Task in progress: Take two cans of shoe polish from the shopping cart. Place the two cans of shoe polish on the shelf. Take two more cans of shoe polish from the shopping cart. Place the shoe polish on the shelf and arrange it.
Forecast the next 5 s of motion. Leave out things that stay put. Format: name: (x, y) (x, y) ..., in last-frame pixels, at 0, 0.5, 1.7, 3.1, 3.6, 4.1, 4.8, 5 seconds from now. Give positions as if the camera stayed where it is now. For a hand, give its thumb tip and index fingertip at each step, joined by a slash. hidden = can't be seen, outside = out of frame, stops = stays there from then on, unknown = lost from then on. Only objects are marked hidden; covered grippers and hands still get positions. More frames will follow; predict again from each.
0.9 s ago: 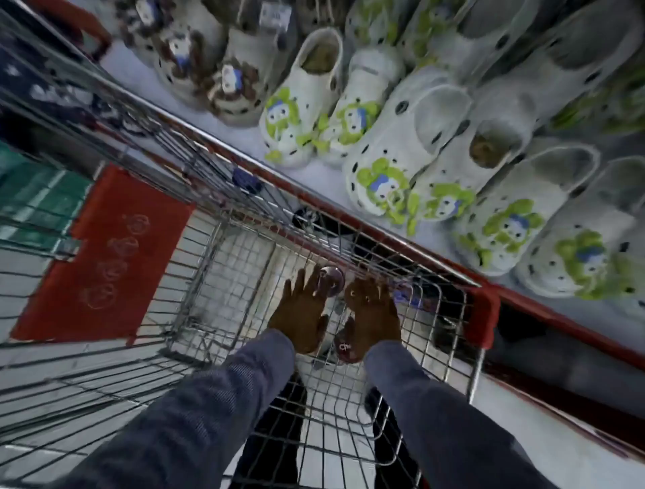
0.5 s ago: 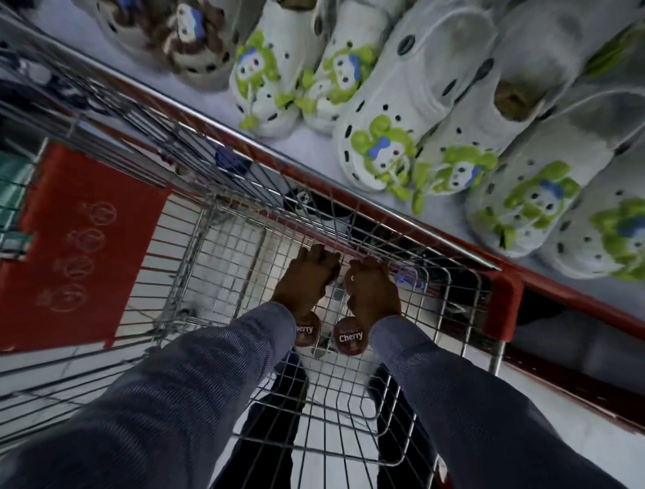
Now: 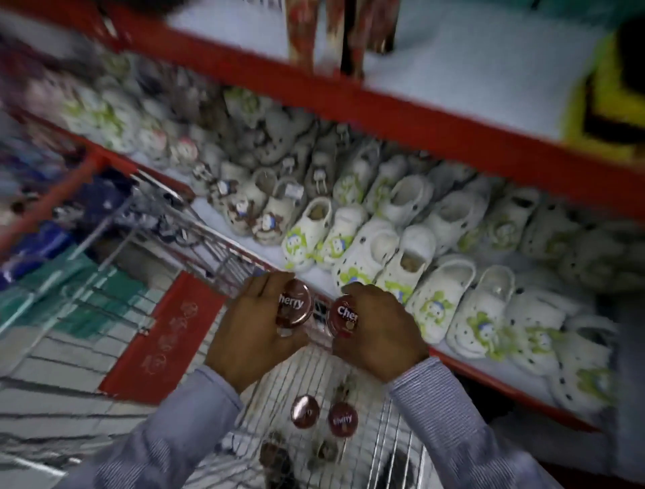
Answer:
round Cherry shoe polish tin: (293, 303) (384, 88) (449, 52) hidden (441, 57) (441, 57) (443, 56) (445, 61)
round Cherry shoe polish tin: (345, 315) (491, 102) (508, 66) hidden (510, 68) (510, 68) (506, 65) (490, 71)
round Cherry shoe polish tin: (304, 410) hidden hidden hidden (333, 271) (459, 61) (428, 95) (428, 95)
round Cherry shoe polish tin: (343, 419) hidden hidden (338, 405) (396, 276) (536, 78) (489, 111) (489, 111)
left hand: (303, 334)/(293, 281) (411, 130)/(404, 23) (456, 75)/outside (308, 412)/(314, 383) (345, 310)/(342, 243) (481, 88)/outside (454, 76)/(456, 27) (463, 48)/(466, 34)
right hand: (331, 345)/(340, 294) (459, 148)/(503, 33) (501, 92)/(546, 5) (338, 426)/(340, 392) (380, 312)/(393, 250) (490, 109)/(528, 52) (503, 77)/(509, 52) (499, 66)/(484, 64)

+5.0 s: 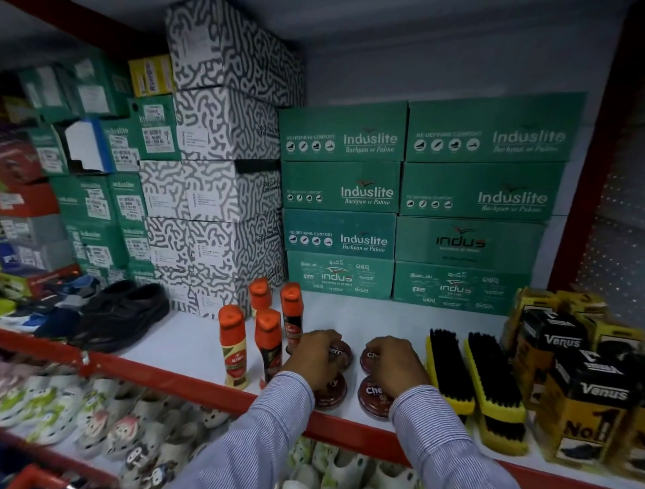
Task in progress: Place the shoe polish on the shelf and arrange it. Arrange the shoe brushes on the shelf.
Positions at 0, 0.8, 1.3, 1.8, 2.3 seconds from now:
left hand: (344, 357)/(345, 344) (340, 387)/(337, 371) (345, 394)/(344, 377) (347, 395)/(347, 377) (458, 399)/(468, 361)
right hand: (371, 363)/(363, 358) (373, 404)/(365, 387) (363, 403)/(360, 391) (362, 403)/(360, 393) (493, 390)/(481, 360)

